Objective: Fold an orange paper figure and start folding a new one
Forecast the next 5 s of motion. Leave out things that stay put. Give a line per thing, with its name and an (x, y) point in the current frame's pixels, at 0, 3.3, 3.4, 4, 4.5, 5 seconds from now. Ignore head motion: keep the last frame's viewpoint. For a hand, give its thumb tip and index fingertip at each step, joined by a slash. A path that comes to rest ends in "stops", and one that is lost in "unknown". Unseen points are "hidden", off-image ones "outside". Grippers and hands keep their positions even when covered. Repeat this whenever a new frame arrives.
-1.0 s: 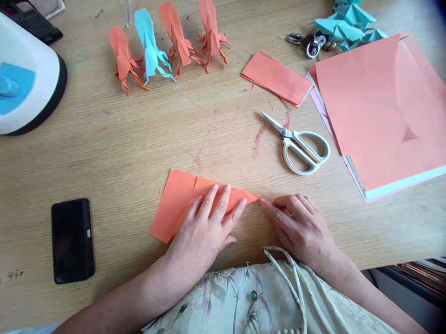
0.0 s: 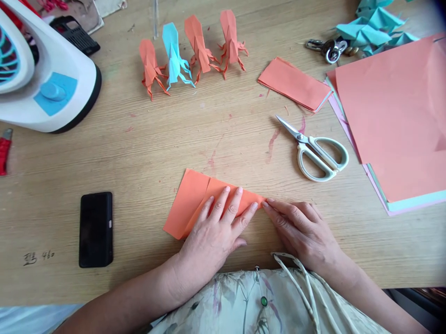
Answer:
left hand: (243, 239)/(257, 202) (265, 241)/(257, 201) (265, 242)/(257, 201) (264, 245)/(258, 201) stops

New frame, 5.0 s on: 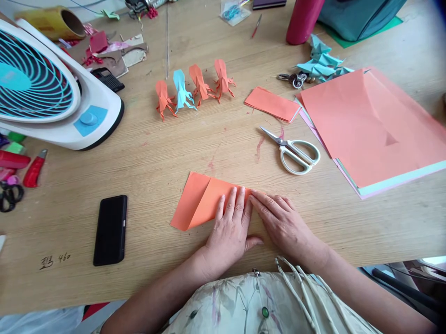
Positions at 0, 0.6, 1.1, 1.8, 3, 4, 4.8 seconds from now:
left hand: (263, 238)/(250, 197) (262, 241)/(250, 198) (262, 240)/(249, 197) (263, 239)/(247, 199) (262, 241)/(252, 201) (260, 243)/(247, 204) (255, 246)/(241, 207)
right hand: (261, 217)/(250, 198) (260, 217)/(251, 202) (260, 217)/(252, 205) (250, 197)/(233, 186) (238, 190)/(219, 184) stops

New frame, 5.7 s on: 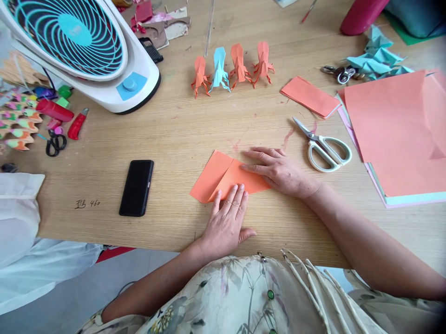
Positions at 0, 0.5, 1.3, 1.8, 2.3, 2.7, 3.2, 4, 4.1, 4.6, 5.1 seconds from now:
folded orange paper sheet: (229, 177) (228, 177) (228, 179) (227, 179) (230, 179) (234, 177) (237, 179) (233, 177) (234, 182) (238, 194) (243, 192)
left hand: (257, 232)/(247, 194) (253, 234)/(241, 196) (240, 233)/(226, 199) (230, 230)/(213, 201) (222, 227)/(215, 200) (226, 188)/(212, 164) (225, 183)/(213, 166) (224, 162)/(219, 155) (223, 162)/(219, 155) (237, 184)/(232, 171) (237, 178)/(230, 180)
right hand: (258, 172)/(241, 167) (259, 172)/(241, 167) (259, 172)/(241, 168) (260, 172)/(241, 168) (267, 166)/(252, 157) (269, 164)/(258, 160) (269, 164)/(258, 163) (269, 165)/(257, 163) (269, 165)/(257, 163) (270, 165)/(259, 164) (286, 151)/(275, 141)

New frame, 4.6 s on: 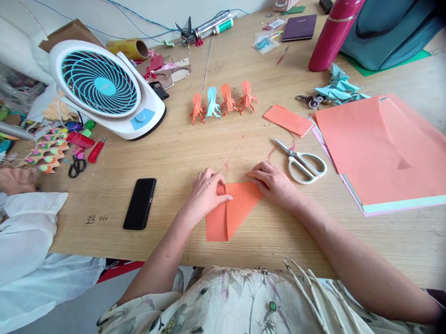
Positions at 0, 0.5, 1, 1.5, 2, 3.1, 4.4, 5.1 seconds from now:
folded orange paper sheet: (229, 207) (231, 204) (242, 184) (246, 200) (250, 219) (224, 185) (226, 180) (230, 178)
left hand: (228, 197)/(223, 186) (226, 192)/(220, 194) (232, 178)/(227, 178) (241, 191)/(241, 192) (250, 169)/(244, 176) (217, 137)/(212, 146) (211, 175)/(205, 185) (211, 174)/(210, 165)
right hand: (255, 180)/(246, 179) (265, 168)/(256, 159) (256, 172)/(251, 177) (251, 179)/(251, 188) (251, 180)/(257, 190) (246, 188)/(256, 197) (252, 188)/(263, 197) (258, 181)/(271, 193)

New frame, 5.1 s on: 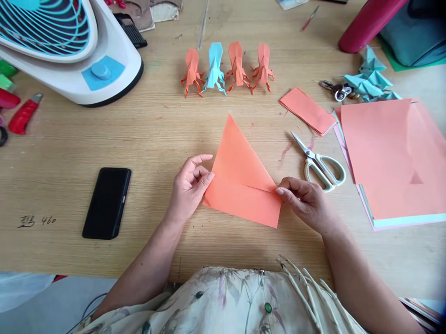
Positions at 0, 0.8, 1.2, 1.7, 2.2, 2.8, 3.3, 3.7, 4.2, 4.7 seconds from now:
folded orange paper sheet: (239, 180) (246, 174) (246, 171) (288, 204) (236, 201) (238, 207) stops
left hand: (216, 173)/(213, 161) (216, 177)/(218, 172) (281, 202)/(312, 193) (255, 201)/(262, 204) (208, 217)/(223, 211) (206, 234)/(222, 217) (210, 233)/(223, 210) (217, 237)/(222, 209) (221, 240)/(225, 205) (213, 234)/(224, 209)
right hand: (277, 189)/(288, 203) (286, 185)/(286, 167) (291, 202)/(297, 190) (294, 199)/(312, 183) (266, 210)/(258, 211) (265, 222)/(250, 210) (256, 216)/(246, 187) (254, 206)/(246, 173) (260, 214)/(245, 192) (264, 222)/(246, 206)

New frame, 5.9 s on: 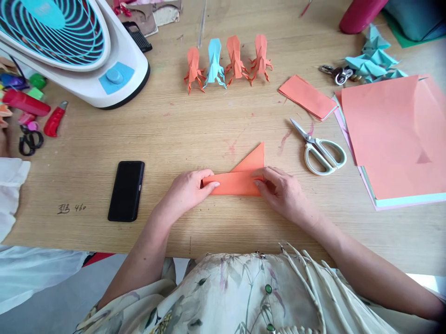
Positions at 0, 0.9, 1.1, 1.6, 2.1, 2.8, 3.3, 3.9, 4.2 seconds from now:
folded orange paper sheet: (240, 178) (241, 178) (242, 178) (241, 177) (242, 178) (244, 178) (248, 179) (245, 163) (245, 165)
left hand: (216, 184)/(210, 189) (234, 221)/(240, 200) (233, 221)/(240, 200) (233, 221)/(239, 201) (232, 220)/(242, 200) (233, 214)/(242, 197) (230, 189)/(237, 185) (226, 157)/(232, 157) (235, 169)/(239, 154)
right hand: (260, 182)/(252, 180) (258, 183)/(254, 186) (258, 184)/(254, 187) (260, 181)/(256, 182) (268, 182)/(257, 182) (267, 196)/(258, 184) (269, 186)/(266, 170) (266, 174)/(266, 160) (257, 176)/(253, 168)

